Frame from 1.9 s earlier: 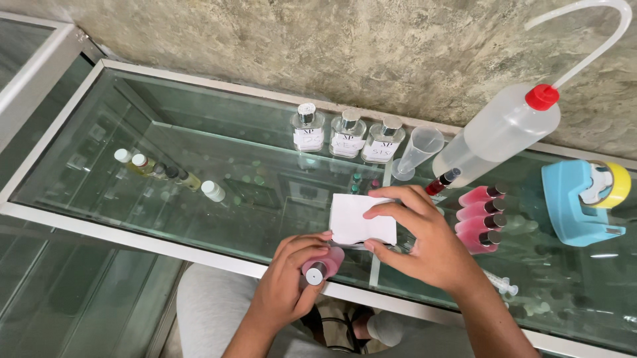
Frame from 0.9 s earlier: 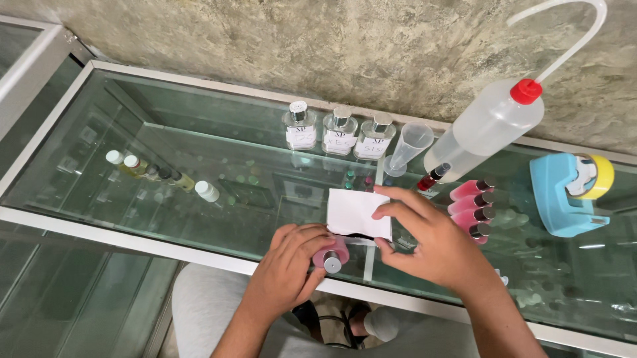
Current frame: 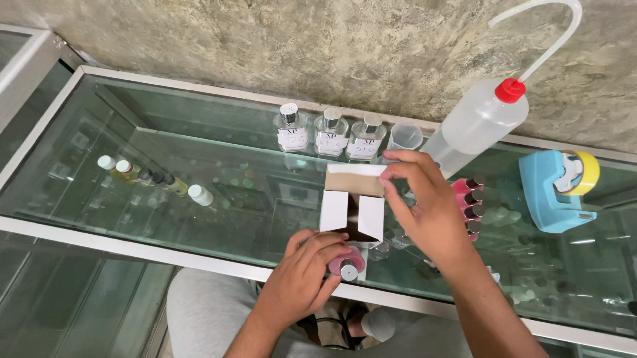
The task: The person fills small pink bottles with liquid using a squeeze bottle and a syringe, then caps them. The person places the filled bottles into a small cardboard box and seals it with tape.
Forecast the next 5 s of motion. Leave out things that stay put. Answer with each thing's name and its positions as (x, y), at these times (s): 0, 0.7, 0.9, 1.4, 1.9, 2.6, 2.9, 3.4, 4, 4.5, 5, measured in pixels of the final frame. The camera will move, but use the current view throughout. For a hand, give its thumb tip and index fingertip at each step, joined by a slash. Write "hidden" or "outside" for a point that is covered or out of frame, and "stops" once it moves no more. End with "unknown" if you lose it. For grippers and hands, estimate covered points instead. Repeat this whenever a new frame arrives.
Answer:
left hand: (344, 272)/(349, 248) (341, 269)/(345, 247) (342, 270)/(345, 246) (339, 273)/(346, 256) (344, 279)/(345, 260) (307, 255)/(310, 237) (322, 234)/(347, 213) (318, 237)/(345, 203) (306, 232)/(309, 216) (312, 240)/(330, 222) (321, 248)/(332, 221)
right hand: (387, 183)/(386, 179) (380, 205)/(364, 196) (380, 200)/(371, 178) (364, 228)/(355, 217) (369, 232)/(352, 217) (371, 240)/(352, 224) (372, 240)/(361, 220) (399, 249)/(400, 230) (397, 252)/(393, 233) (380, 260)/(389, 228) (357, 280)/(361, 253)

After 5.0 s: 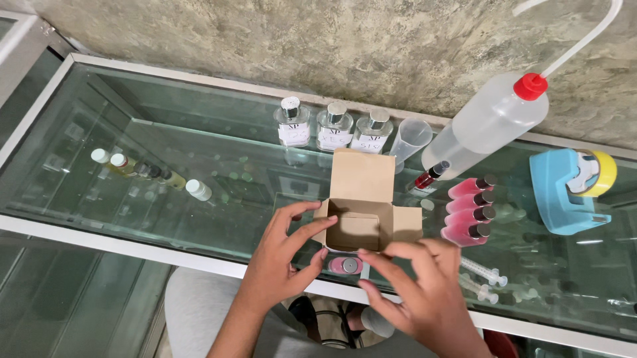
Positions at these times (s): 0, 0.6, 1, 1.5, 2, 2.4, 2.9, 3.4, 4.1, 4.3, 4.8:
small white cardboard box: (359, 218) (359, 219) (360, 216) (361, 215) (358, 214) (356, 204) (355, 202) (361, 213) (357, 210) stops
small pink bottle with silver cap: (345, 266) (341, 265) (341, 268) (346, 282) (354, 216) (342, 224) (338, 229) stops
right hand: (361, 282)/(365, 254) (347, 276)/(351, 265) (335, 267)/(349, 270) (351, 284)/(360, 300) (364, 220)/(380, 225) (351, 223)/(366, 228) (341, 237)/(356, 228) (386, 236)/(416, 250) (463, 245)/(488, 228) stops

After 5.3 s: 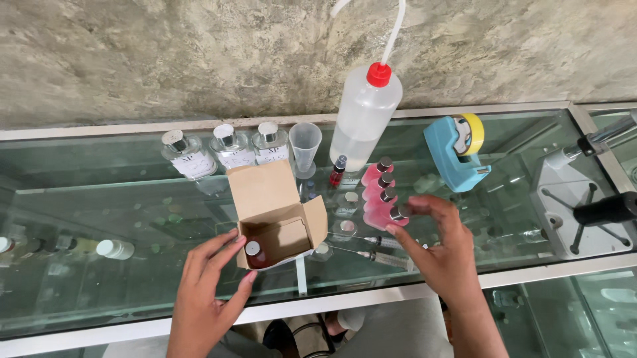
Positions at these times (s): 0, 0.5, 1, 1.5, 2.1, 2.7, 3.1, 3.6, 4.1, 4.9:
small pink bottle with silver cap: (386, 215) (317, 206) (272, 231) (277, 244) stops
small pink bottle with silver cap: (379, 200) (379, 200) (379, 200) (379, 200) (379, 200) (379, 200) (379, 201) (381, 203) (386, 208) (290, 219)
right hand: (391, 233)/(417, 202) (327, 219)/(330, 179) (272, 241)/(274, 223) (274, 252)/(279, 234) (314, 230)/(321, 220) (387, 217)/(393, 190) (385, 216)/(395, 193) (380, 220)/(393, 198) (390, 218)/(410, 197) (292, 227)/(301, 214)

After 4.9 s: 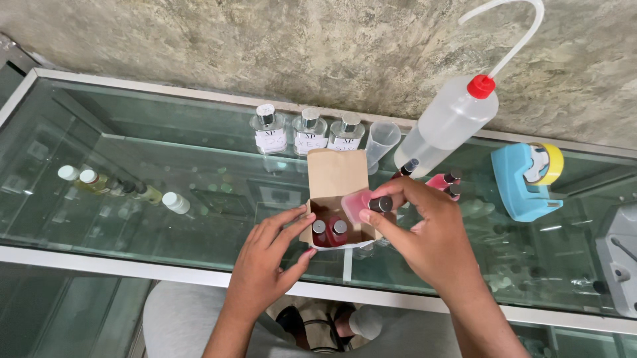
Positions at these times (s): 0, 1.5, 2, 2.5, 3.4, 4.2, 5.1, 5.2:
small pink bottle with silver cap: (364, 206) (354, 230) stops
small pink bottle with silver cap: (450, 192) (450, 192) (444, 195) (445, 197) (344, 194) (327, 203) (323, 211) (323, 211)
right hand: (366, 214)/(377, 203) (421, 200)/(424, 192) (449, 204)/(454, 186) (446, 206)/(458, 186) (349, 207)/(343, 190) (330, 210)/(324, 200) stops

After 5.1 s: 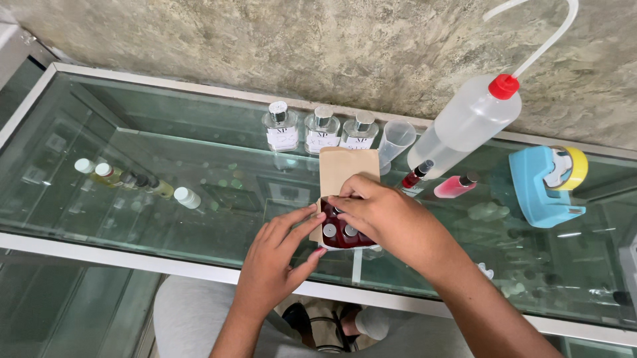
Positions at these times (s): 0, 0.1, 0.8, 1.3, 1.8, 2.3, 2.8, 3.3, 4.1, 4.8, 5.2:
small pink bottle with silver cap: (454, 186) (454, 186) (457, 185) (464, 182) (461, 182) (459, 185) (468, 185) (373, 197) (363, 207) stops
left hand: (322, 250)/(324, 216) (322, 250)/(324, 215) (319, 252)/(321, 213) (314, 253)/(313, 217) (313, 252)/(311, 217) (313, 252)/(311, 218) (320, 249)/(322, 215) (321, 251)/(321, 216) (320, 251)/(322, 215) (320, 250)/(321, 216) (299, 237)/(284, 196)
right hand: (343, 212)/(332, 203) (342, 212)/(333, 203) (477, 194)/(474, 190) (475, 190)/(489, 169) (458, 199)/(480, 167) (459, 199)/(475, 176) (475, 199)/(515, 174) (383, 208)/(373, 189) (371, 212)/(363, 203) (368, 211)/(361, 203) (424, 232)/(431, 216)

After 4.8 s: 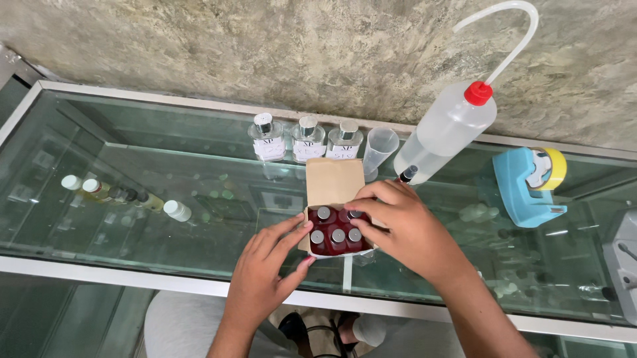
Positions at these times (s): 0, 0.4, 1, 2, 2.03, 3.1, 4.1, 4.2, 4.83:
left hand: (310, 258)/(310, 224) (288, 246)/(273, 206) (279, 236)/(279, 214) (317, 231)/(322, 220) (317, 231)/(323, 220) (313, 235)/(327, 227) (319, 250)/(331, 234) stops
right hand: (356, 218)/(348, 210) (411, 237)/(417, 220) (392, 240)/(392, 228) (364, 233)/(355, 226) (364, 232)/(355, 226) (364, 240)/(359, 226) (372, 248)/(364, 237) (372, 249)/(365, 237) (375, 251)/(368, 245)

